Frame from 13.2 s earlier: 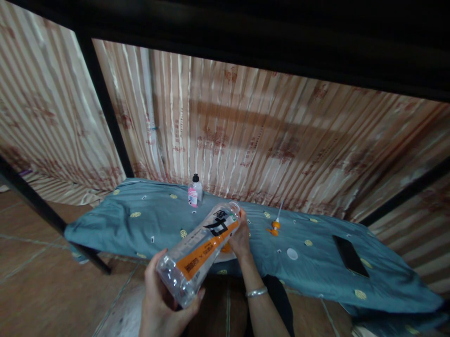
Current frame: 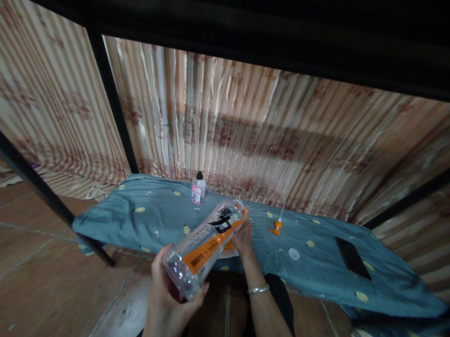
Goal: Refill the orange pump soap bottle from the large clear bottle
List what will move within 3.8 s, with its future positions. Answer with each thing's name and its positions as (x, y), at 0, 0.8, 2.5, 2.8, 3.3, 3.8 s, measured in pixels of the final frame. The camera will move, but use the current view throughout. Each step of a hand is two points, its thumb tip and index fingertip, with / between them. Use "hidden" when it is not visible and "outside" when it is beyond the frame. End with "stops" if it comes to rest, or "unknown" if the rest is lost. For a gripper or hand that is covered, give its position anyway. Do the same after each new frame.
large clear bottle with orange label: (204, 246) (204, 245) (197, 237) (196, 234) (203, 228) (202, 215)
left hand: (201, 279)/(170, 248) (196, 273)/(172, 250) (193, 267)/(180, 247) (189, 262)/(184, 242) (198, 255)/(194, 239) (195, 228)/(193, 224)

